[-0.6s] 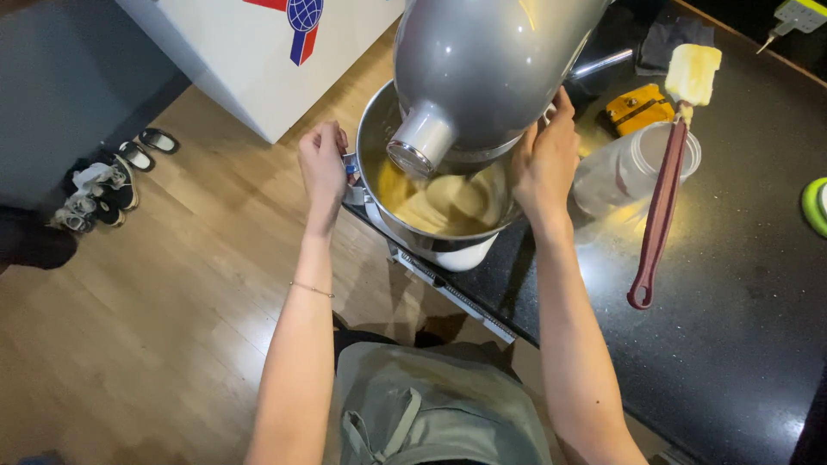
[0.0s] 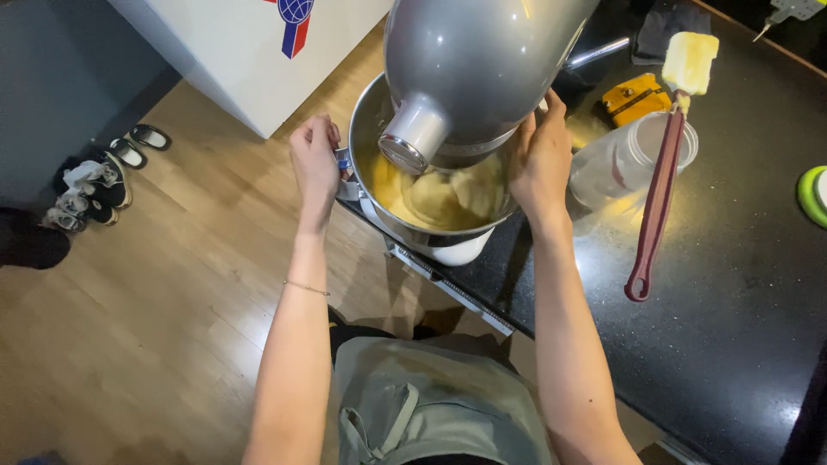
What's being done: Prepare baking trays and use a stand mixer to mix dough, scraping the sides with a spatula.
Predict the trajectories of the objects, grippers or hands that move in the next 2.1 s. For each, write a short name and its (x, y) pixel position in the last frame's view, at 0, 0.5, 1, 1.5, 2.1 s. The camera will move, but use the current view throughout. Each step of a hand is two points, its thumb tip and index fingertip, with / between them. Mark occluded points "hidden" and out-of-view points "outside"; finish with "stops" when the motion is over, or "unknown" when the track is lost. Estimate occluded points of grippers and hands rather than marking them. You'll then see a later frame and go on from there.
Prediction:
right hand: (527, 111)/(544, 84) (528, 113)/(546, 85) (530, 118)/(536, 93) stops

